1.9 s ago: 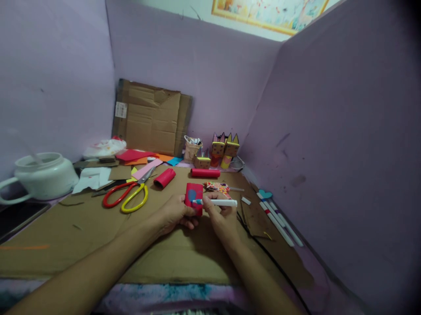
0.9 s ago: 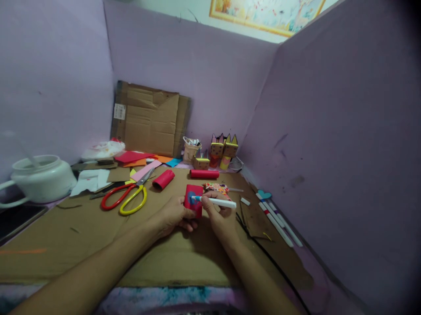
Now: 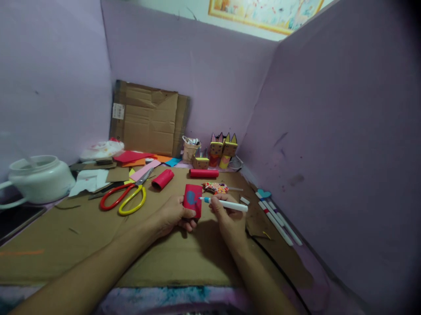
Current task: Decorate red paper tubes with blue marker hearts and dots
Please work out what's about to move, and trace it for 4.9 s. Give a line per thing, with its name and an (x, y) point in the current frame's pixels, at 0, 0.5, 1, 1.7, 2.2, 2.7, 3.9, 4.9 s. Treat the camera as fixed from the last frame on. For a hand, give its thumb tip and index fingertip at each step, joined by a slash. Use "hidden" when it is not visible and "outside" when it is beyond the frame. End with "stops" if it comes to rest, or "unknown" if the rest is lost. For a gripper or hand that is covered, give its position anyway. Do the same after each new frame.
white marker with blue tip: (226, 204) (220, 204) (218, 206) (216, 207) (221, 207) (221, 207) (220, 205) (218, 207)
right hand: (213, 198)/(211, 201) (208, 198)/(207, 200) (206, 201)/(205, 206) (204, 203)/(203, 206) (208, 202)/(207, 208) (207, 202)/(207, 207) (208, 199)/(206, 202) (206, 202)/(205, 209)

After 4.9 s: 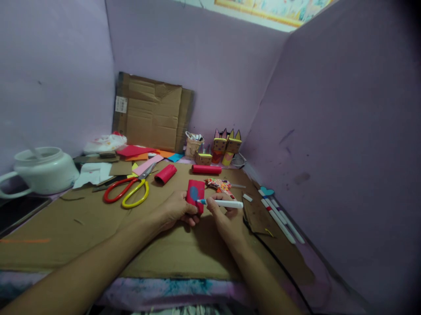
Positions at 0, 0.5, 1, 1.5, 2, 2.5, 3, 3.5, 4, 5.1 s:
white marker with blue tip: (221, 203) (222, 202) (222, 203) (222, 203) (222, 203) (222, 203) (223, 203) (229, 201) stops
right hand: (209, 197)/(208, 204) (209, 196)/(208, 201) (209, 197)/(208, 204) (209, 198)/(208, 205) (209, 198)/(208, 206) (210, 198)/(208, 205) (209, 198)/(209, 205) (217, 194)/(215, 199) stops

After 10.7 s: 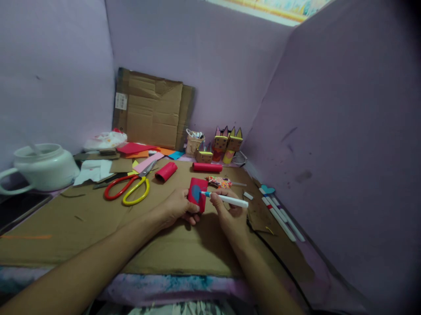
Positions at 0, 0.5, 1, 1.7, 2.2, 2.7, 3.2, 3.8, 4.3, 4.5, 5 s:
white marker with blue tip: (226, 199) (225, 200) (226, 199) (222, 201) (223, 199) (223, 201) (223, 200) (223, 201) (233, 202) (231, 201) (229, 200)

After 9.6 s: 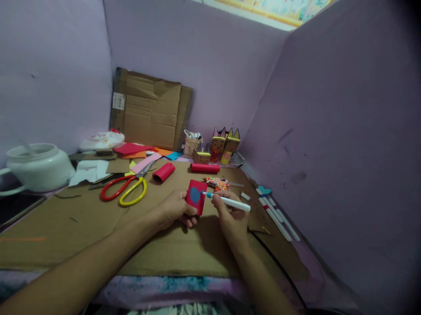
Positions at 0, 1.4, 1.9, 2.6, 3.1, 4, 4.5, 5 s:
right hand: (214, 195)/(213, 199) (214, 195)/(213, 198) (213, 196)/(212, 201) (209, 201)/(209, 209) (213, 197)/(212, 203) (214, 196)/(213, 201) (210, 200)/(210, 206) (214, 196)/(213, 202)

